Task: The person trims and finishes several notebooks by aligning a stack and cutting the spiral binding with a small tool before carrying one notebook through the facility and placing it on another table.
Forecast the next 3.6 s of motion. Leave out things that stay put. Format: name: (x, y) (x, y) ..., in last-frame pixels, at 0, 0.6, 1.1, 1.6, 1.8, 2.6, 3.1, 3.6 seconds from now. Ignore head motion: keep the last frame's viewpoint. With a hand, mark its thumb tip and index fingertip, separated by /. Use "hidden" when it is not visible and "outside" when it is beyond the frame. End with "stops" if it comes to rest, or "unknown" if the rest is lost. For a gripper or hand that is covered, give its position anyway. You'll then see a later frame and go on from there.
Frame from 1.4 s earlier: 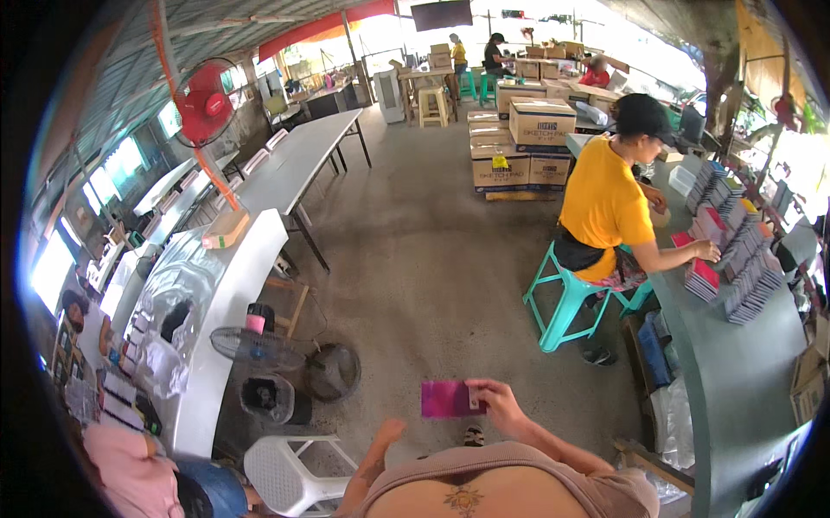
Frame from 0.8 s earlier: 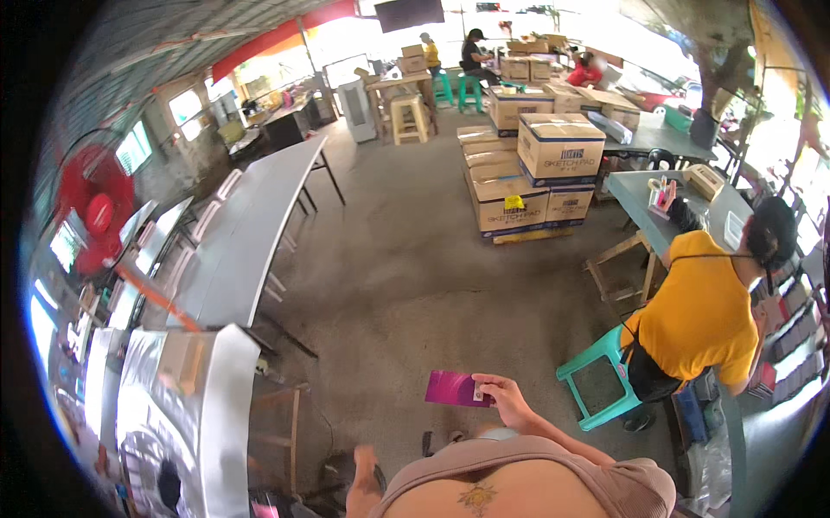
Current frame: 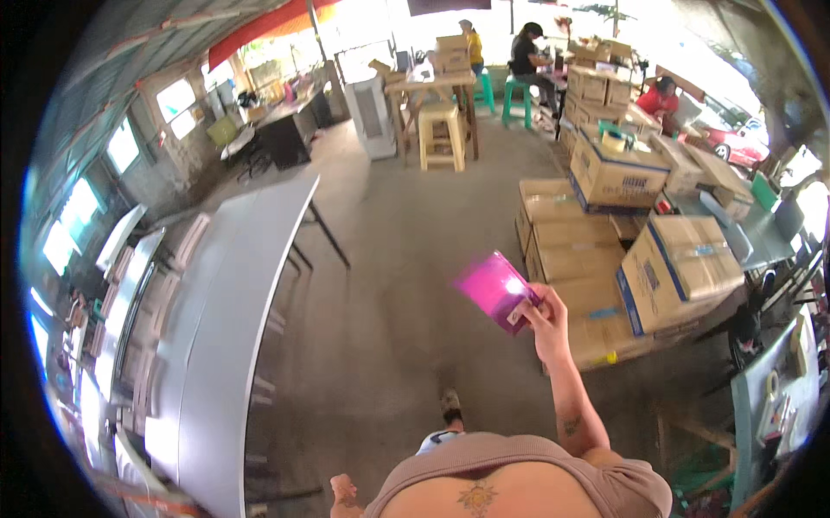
magenta pocket notebook: (499, 293) (519, 141) (501, 94) (510, 77) (506, 68) (492, 58) (488, 52) (479, 50)
left hand: (355, 482)/(351, 481) (459, 223)/(457, 226) (417, 197)/(414, 200) (481, 122)/(480, 125) (469, 139)/(468, 142) (488, 55)/(488, 56) (479, 51)/(481, 53) (469, 50)/(472, 52)
right hand: (524, 303)/(525, 289) (529, 149)/(534, 142) (507, 96)/(510, 94) (513, 80)/(516, 75) (511, 70)/(512, 66) (497, 59)/(495, 57) (487, 48)/(487, 48) (479, 47)/(479, 47)

